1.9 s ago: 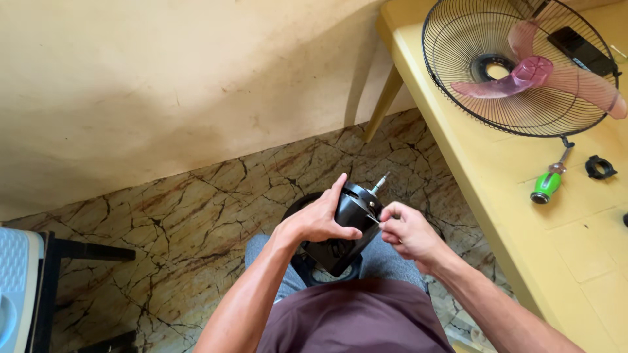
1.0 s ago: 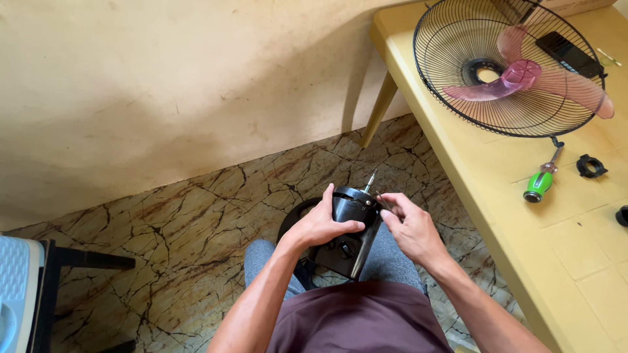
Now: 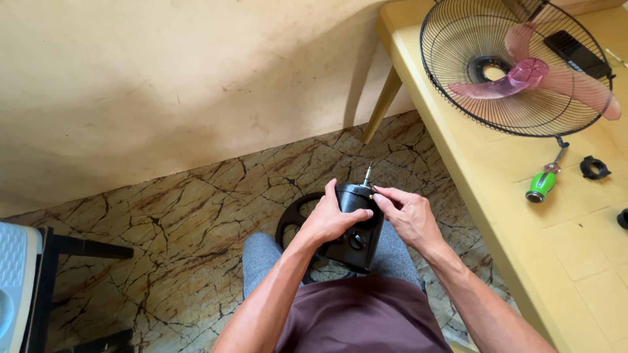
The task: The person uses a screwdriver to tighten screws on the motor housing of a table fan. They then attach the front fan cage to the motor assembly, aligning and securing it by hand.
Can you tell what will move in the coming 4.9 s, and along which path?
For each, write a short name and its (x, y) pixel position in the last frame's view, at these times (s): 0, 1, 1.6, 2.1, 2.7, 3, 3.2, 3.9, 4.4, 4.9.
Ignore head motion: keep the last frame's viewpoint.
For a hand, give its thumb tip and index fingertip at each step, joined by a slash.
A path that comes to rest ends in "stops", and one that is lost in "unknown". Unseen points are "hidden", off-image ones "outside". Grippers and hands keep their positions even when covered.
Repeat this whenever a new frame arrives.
small red-handled screwdriver: hidden (379, 183) (398, 186) (388, 198) (389, 197) (392, 186) (395, 184) (393, 177) stops
left hand: (369, 215)/(329, 180) (373, 214)/(341, 176) (369, 208)/(333, 180) (373, 207)/(327, 180) (373, 210)/(338, 188) stops
right hand: (380, 199)/(377, 188) (372, 196)/(371, 193) (384, 193)/(390, 198) (383, 202)/(386, 203) (396, 200)/(390, 194) (397, 191)/(398, 178) (398, 185)/(403, 173) (394, 174)/(396, 145) (393, 174)/(393, 145) (391, 175)/(389, 147)

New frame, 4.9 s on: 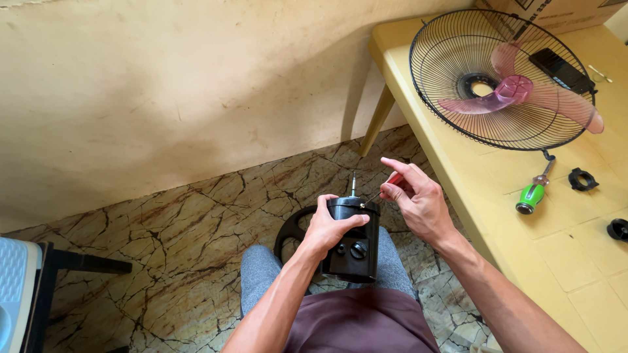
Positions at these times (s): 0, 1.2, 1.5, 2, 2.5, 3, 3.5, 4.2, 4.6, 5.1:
small red-handled screwdriver: (386, 186) (385, 189) (387, 190) (386, 189) (384, 187) (374, 189) (373, 191) (373, 193) hidden hidden
right hand: (385, 187)/(383, 161) (384, 193)/(387, 167) (385, 194)/(388, 173) (387, 190)/(390, 170) (385, 190)/(387, 170) (377, 187)/(367, 169) (362, 193)/(376, 190) (369, 199)/(380, 183) (368, 198)/(392, 196) (370, 200)/(381, 191)

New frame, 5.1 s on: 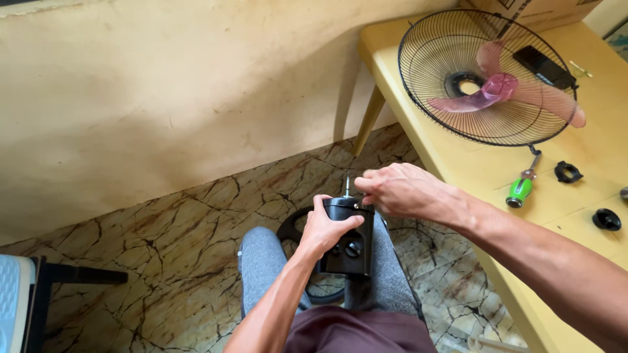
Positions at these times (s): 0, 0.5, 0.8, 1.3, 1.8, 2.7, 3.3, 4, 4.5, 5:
right hand: (365, 201)/(375, 191) (362, 202)/(374, 182) (371, 202)/(363, 195) (369, 200)/(372, 186) (355, 200)/(368, 187) (363, 200)/(370, 188) (363, 207)/(371, 198) (356, 200)/(365, 193) (368, 204)/(374, 194) (379, 202)/(368, 197)

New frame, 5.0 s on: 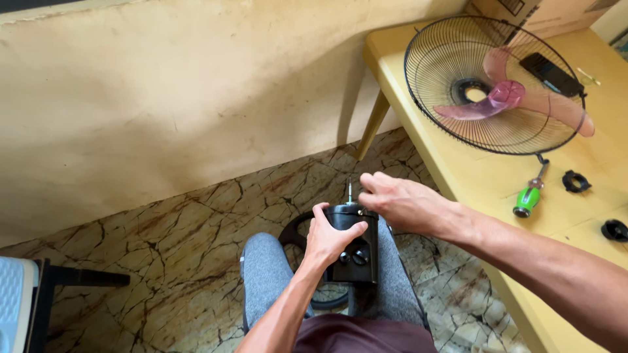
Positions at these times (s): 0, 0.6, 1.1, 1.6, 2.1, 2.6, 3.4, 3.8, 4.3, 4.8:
left hand: (364, 226)/(323, 204) (363, 226)/(322, 203) (366, 227)/(324, 202) (367, 226)/(324, 202) (366, 232)/(319, 210) (362, 232)/(332, 222) (363, 232)/(324, 206) stops
right hand: (384, 209)/(374, 204) (379, 214)/(369, 205) (383, 207)/(378, 196) (369, 210)/(382, 201) (373, 214)/(376, 203) (379, 215)/(373, 209) (375, 212)/(381, 208) (383, 211)/(374, 199) (378, 223)/(379, 195) (368, 214)/(382, 205)

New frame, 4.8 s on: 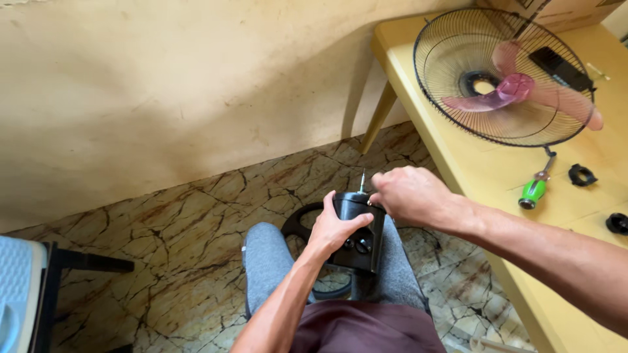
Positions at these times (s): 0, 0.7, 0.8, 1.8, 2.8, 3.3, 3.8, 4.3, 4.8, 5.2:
right hand: (375, 203)/(389, 194) (377, 201)/(393, 195) (375, 201)/(387, 189) (374, 203)/(391, 195) (384, 205)/(393, 193) (380, 203)/(395, 195) (377, 207)/(373, 197) (367, 198)/(377, 192) (377, 195)/(375, 185) (368, 196)/(381, 190)

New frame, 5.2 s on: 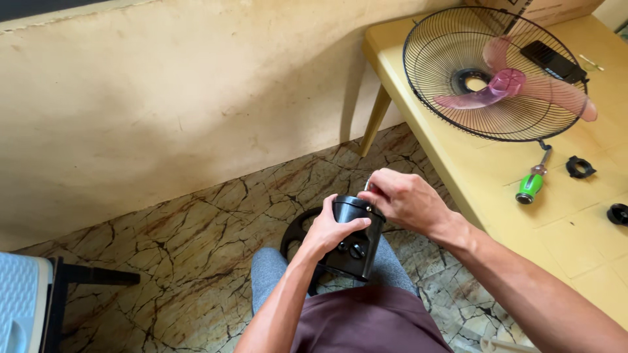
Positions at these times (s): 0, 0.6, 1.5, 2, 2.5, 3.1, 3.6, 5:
black fan motor housing on its stand: (353, 237) (350, 239) (347, 240) (347, 240) (347, 240) (347, 240) (345, 241) (334, 233)
small red-handled screwdriver: hidden (395, 228) (455, 206) (548, 231) (584, 238) (584, 233) hidden (404, 228)
tiny dark screw: (572, 224) (572, 224) (572, 224) (572, 224) (572, 224) hidden hidden (375, 235)
left hand: (367, 223)/(333, 195) (348, 211)/(335, 196) (435, 216)/(431, 193) (489, 239)/(485, 212) (483, 242)/(482, 213) (445, 237)/(442, 216) (371, 231)/(376, 208) (373, 241)/(376, 236)
right hand: (363, 197)/(376, 191) (399, 205)/(391, 202) (472, 207)/(476, 208) (546, 238)/(546, 230) (560, 238)/(577, 231) (571, 229)/(575, 233) (407, 236)/(403, 231) (383, 237)/(386, 234)

